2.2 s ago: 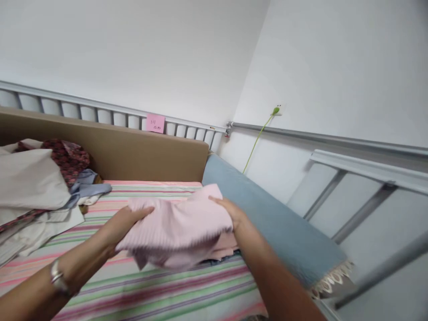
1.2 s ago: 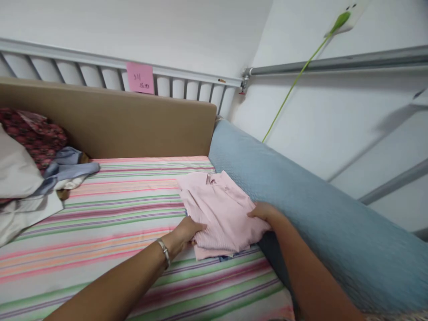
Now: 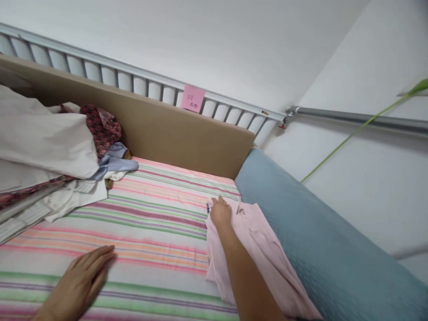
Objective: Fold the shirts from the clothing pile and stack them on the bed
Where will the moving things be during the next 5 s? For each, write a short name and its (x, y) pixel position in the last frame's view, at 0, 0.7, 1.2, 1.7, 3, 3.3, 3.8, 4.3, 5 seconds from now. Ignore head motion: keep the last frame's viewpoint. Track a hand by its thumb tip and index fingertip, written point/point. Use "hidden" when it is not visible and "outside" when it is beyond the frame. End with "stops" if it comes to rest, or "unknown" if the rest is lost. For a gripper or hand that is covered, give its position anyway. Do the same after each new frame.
pink ribbed shirt: (253, 254) (253, 257) (252, 259) (252, 259) (248, 263) (251, 262) (258, 260) (259, 258) (264, 260)
left hand: (108, 274)/(116, 256) (108, 271)/(117, 255) (107, 270)/(117, 256) (107, 269)/(117, 255) (108, 268)/(117, 256) (111, 265)/(118, 255) (210, 235)/(208, 231) (226, 239)/(218, 239) unknown
right hand: (216, 207)/(212, 199) (219, 219)/(218, 213) (215, 224)/(213, 222) (217, 220)/(218, 219) (217, 257)/(223, 246) (222, 257)/(221, 254) (244, 248)/(242, 245) (248, 248)/(247, 245) (263, 250)/(260, 251)

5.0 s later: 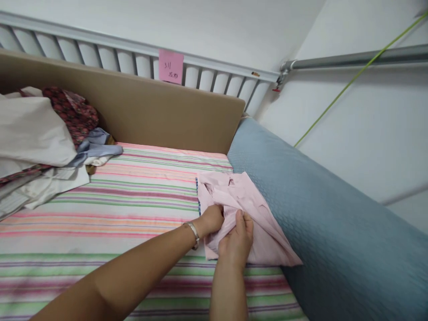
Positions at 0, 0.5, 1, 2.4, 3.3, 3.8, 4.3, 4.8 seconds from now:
pink ribbed shirt: (242, 218) (240, 217) (243, 217) (243, 220) (240, 216) (237, 220) (233, 213) (230, 208)
right hand: (241, 210)/(240, 212) (227, 210)/(221, 208) (225, 206)/(217, 205) (255, 222)/(254, 219) (252, 216)/(252, 212) (216, 215)/(220, 207) unknown

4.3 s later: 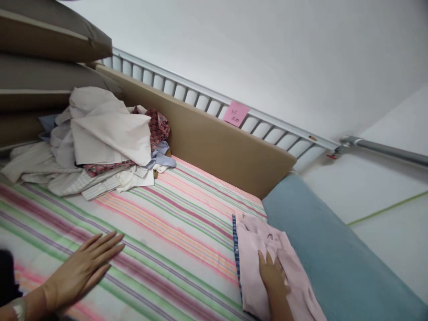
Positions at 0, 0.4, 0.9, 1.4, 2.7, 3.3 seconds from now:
pink ribbed shirt: (273, 270) (268, 262) (270, 274) (269, 266) (258, 261) (263, 268)

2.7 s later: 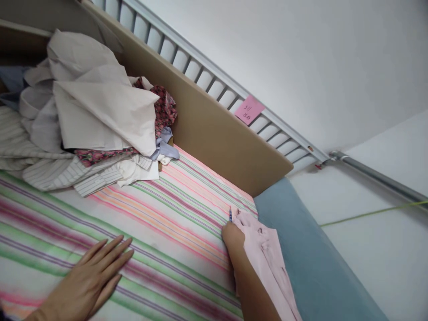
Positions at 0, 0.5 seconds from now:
right hand: (228, 226)/(229, 228) (242, 240)/(244, 235)

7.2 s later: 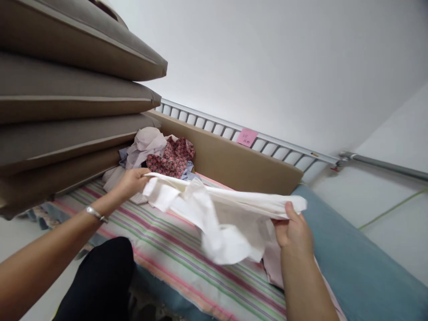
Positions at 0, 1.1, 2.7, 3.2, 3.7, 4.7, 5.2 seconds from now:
white button-up shirt: (221, 214) (183, 239) (192, 248) (187, 249) (189, 252) (190, 262) (193, 252)
left hand: (156, 178)/(153, 182) (170, 229)/(177, 225) unknown
right hand: (283, 198)/(283, 198) (220, 269)/(229, 257) (238, 219)/(238, 210) unknown

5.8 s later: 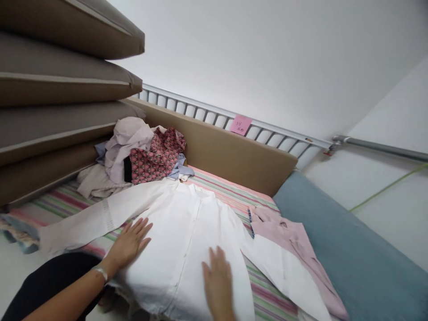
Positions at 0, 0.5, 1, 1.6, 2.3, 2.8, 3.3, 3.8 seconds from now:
left hand: (149, 238)/(152, 224) (148, 241)/(152, 225) (186, 216)/(186, 206) (174, 206)/(174, 198) (167, 244)/(171, 229) (167, 244)/(171, 230) (167, 243)/(169, 229) (164, 212)/(169, 212)
right hand: (207, 264)/(213, 252) (216, 231)/(222, 225) (204, 225)/(205, 217) (211, 217)/(215, 211) (316, 306)/(313, 310) (200, 222)/(198, 220) (254, 307)/(258, 306) outside

